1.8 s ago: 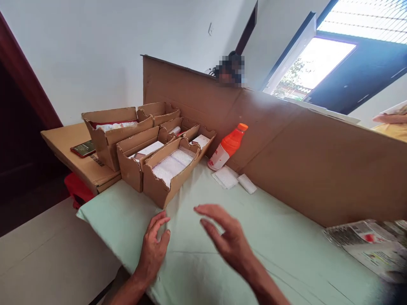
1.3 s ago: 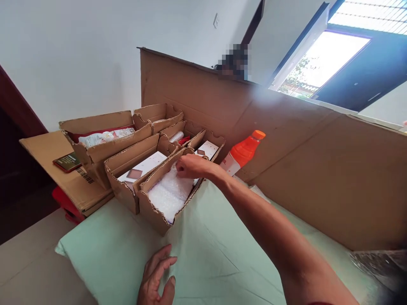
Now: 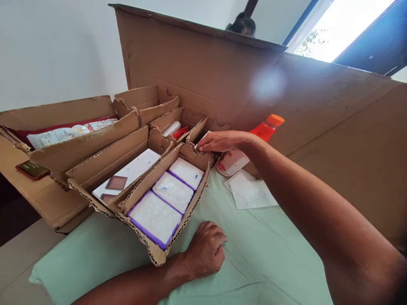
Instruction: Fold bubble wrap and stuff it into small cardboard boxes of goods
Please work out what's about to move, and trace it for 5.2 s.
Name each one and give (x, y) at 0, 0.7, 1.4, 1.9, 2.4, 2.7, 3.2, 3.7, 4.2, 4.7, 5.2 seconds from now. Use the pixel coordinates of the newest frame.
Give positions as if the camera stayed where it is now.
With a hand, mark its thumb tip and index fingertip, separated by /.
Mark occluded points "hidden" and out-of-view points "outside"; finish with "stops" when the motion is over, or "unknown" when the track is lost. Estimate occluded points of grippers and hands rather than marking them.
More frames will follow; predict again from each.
curled bubble wrap piece: (171, 129) (171, 129) (171, 129) (170, 128) (220, 120) (273, 164) (258, 172) stops
long bubble wrap strip: hidden hidden hidden hidden hidden hidden hidden hidden hidden (158, 151) (284, 176)
right hand: (201, 150)/(201, 159) (196, 149)/(190, 152) (276, 178)/(276, 177) (182, 130)/(172, 125) (239, 127)/(233, 117) (280, 174)/(279, 168) (250, 150)/(243, 146) (160, 148)/(154, 151) (157, 152)/(155, 160) (160, 142)/(158, 148) (319, 192)/(313, 185)

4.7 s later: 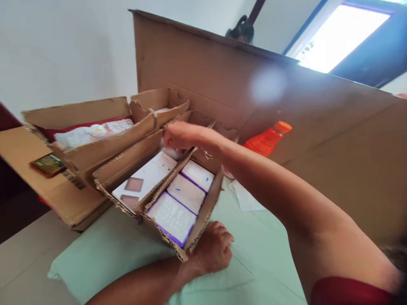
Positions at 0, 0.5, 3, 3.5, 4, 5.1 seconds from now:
long bubble wrap strip: (170, 152) (288, 179) (271, 202) stops
small rolled bubble wrap piece: hidden hidden hidden hidden (290, 232) (299, 198)
right hand: (173, 144)/(170, 150) (320, 195)/(314, 188) (218, 209)/(212, 207) (218, 210)/(212, 208) (289, 256)/(272, 211) (280, 198)/(277, 193)

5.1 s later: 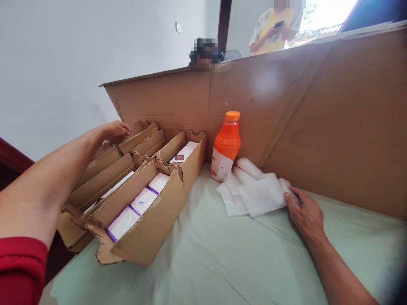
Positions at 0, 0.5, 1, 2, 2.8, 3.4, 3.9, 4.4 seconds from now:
cardboard box of purple-edged tissue packs: (141, 212) (141, 212) (141, 212) (141, 212) (143, 220) outside (179, 301) outside
small rolled bubble wrap piece: (285, 186) (287, 188) (291, 192) hidden (312, 206) stops
wide bubble wrap sheet: hidden hidden hidden (267, 200) (275, 188) stops
right hand: (285, 193)/(284, 187) (285, 194)/(283, 190) (293, 195)/(287, 188) (283, 197)/(280, 187) (314, 196)/(313, 187) outside outside outside

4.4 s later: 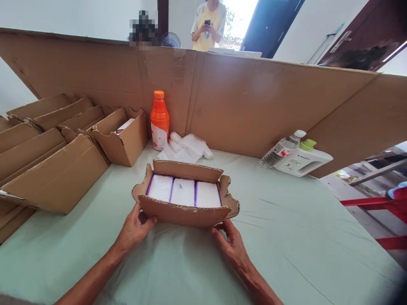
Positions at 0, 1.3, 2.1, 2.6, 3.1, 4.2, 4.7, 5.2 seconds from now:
cardboard box of purple-edged tissue packs: (184, 197) (192, 184) (188, 179) (188, 171) stops
wide bubble wrap sheet: (193, 145) (226, 146) (249, 203) (244, 199) (211, 228) (197, 245) (196, 266) (200, 192)
left hand: (156, 215)/(152, 203) (164, 203)/(160, 192) (164, 195)/(159, 188) (155, 210)/(148, 195) (153, 246)/(154, 229) (171, 233)/(172, 227) (164, 248)/(172, 243) (161, 189)/(170, 185)
right hand: (213, 227)/(211, 219) (240, 147)/(242, 144) (205, 204)/(207, 197) (225, 202)/(226, 191) (220, 250)/(210, 241) (221, 246)/(223, 240) (228, 271)/(226, 244) (244, 195)/(232, 187)

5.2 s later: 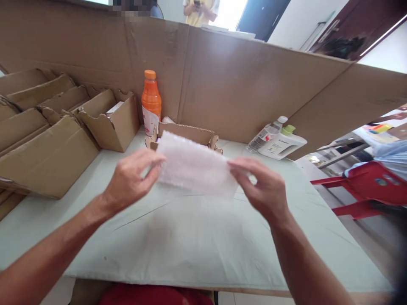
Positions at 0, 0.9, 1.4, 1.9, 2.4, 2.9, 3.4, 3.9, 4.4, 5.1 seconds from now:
cardboard box of purple-edged tissue packs: (184, 137) (184, 137) (184, 137) (184, 137) (187, 153) (219, 190) (251, 188) (322, 171) (303, 163) (303, 163)
wide bubble wrap sheet: (194, 166) (184, 138) (187, 142) (186, 143) (187, 144) (214, 185) (249, 178) hidden hidden hidden
left hand: (158, 165)/(167, 162) (166, 135)/(162, 135) (163, 136)/(165, 136) unknown
right hand: (232, 169)/(222, 163) (206, 138)/(198, 139) (208, 141)/(202, 144) (223, 141)/(213, 141) (208, 171)/(210, 162) (238, 238)/(260, 201) (254, 215)/(291, 200) (308, 185)/(359, 188) unknown

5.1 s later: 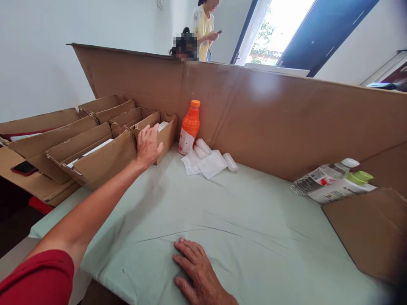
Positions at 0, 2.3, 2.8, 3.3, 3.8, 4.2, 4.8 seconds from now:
small cardboard box holding a white carton: (156, 136) hidden (203, 223) (176, 205) (182, 198) (190, 181) (191, 176)
long bubble wrap strip: (212, 164) (213, 166) (259, 163) (267, 218) stops
right hand: (178, 281)/(171, 258) (225, 181)/(220, 173) (268, 171)/(269, 174) (303, 262)/(295, 261) (233, 239)/(231, 214) (225, 217)/(227, 197) (222, 213)/(224, 196)

